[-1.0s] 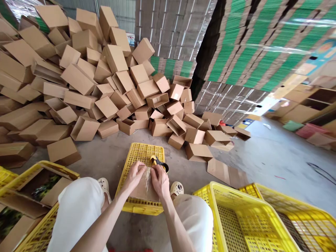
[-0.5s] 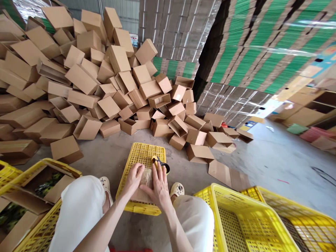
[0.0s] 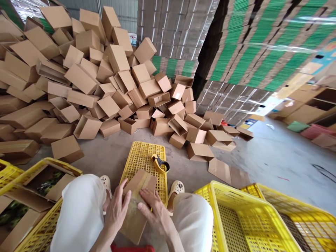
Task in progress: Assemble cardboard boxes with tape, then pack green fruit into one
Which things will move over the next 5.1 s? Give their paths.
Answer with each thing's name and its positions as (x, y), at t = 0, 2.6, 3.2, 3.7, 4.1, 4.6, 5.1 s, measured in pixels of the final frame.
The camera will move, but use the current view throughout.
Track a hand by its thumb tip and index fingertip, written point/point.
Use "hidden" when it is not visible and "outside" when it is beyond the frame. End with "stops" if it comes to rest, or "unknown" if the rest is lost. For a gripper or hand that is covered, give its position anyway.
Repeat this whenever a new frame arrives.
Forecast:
small taped cardboard box: (136, 204) (140, 188) (142, 187) (142, 189) (155, 186) (140, 184) (140, 184)
left hand: (129, 192)/(128, 180) (145, 190)/(145, 178) (127, 186)/(126, 175) unknown
right hand: (139, 202)/(139, 191) (157, 189)/(160, 181) (156, 187)/(164, 180) (157, 189)/(162, 180) (140, 197)/(156, 177) (148, 193)/(149, 179) (147, 179)/(152, 166)

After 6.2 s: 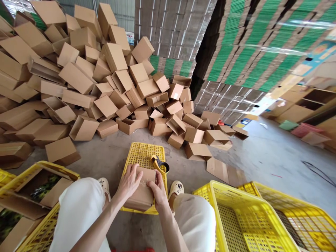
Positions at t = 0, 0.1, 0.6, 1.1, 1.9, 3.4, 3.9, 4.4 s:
left hand: (140, 171)/(139, 165) (139, 172)/(139, 165) (141, 175)/(139, 165) (137, 170)/(139, 166) (138, 171)/(138, 165) (124, 177)/(123, 169) unknown
right hand: (150, 182)/(152, 170) (150, 182)/(152, 170) (149, 178)/(151, 169) (146, 180)/(152, 169) (140, 186)/(155, 169) unknown

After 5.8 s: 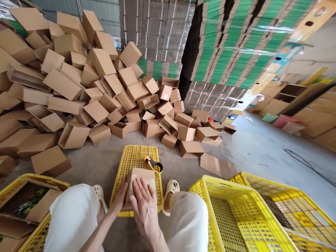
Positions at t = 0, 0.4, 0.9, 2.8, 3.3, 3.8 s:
small taped cardboard box: (139, 188) (132, 187) (130, 188) (143, 190) (134, 191) (134, 190)
left hand: (126, 182)/(126, 172) (127, 174)/(126, 164) (123, 173)/(121, 165) unknown
right hand: (131, 197)/(133, 180) (140, 193)/(141, 178) (139, 180)/(141, 173) (167, 181)/(166, 177) (150, 187)/(151, 183) (151, 187)/(153, 181)

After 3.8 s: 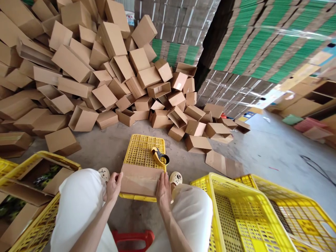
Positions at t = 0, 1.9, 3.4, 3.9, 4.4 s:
left hand: (121, 173)/(120, 178) (129, 171)/(124, 173) (127, 173)/(125, 172) (123, 172)/(124, 173) unknown
right hand: (158, 180)/(160, 174) (163, 174)/(162, 176) unknown

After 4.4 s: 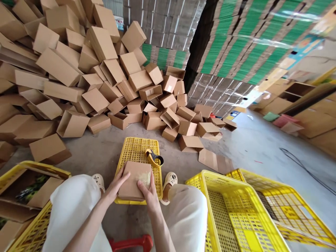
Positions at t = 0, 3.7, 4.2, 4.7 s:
small taped cardboard box: (134, 181) (137, 187) (139, 187) (139, 184)
right hand: (141, 181)/(152, 168) (149, 183)/(152, 174) (161, 179)/(162, 171) (122, 194)/(132, 171)

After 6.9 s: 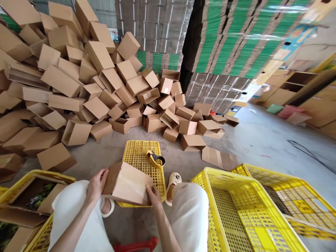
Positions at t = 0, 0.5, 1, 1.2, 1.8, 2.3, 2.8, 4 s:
small taped cardboard box: (128, 184) (142, 185) stops
right hand: (148, 184)/(147, 184) (156, 184)/(159, 177) (138, 189)/(136, 181) (155, 187)/(151, 178) (151, 188)/(148, 179) (154, 187)/(151, 178) (154, 189)/(155, 180) (155, 187)/(158, 179)

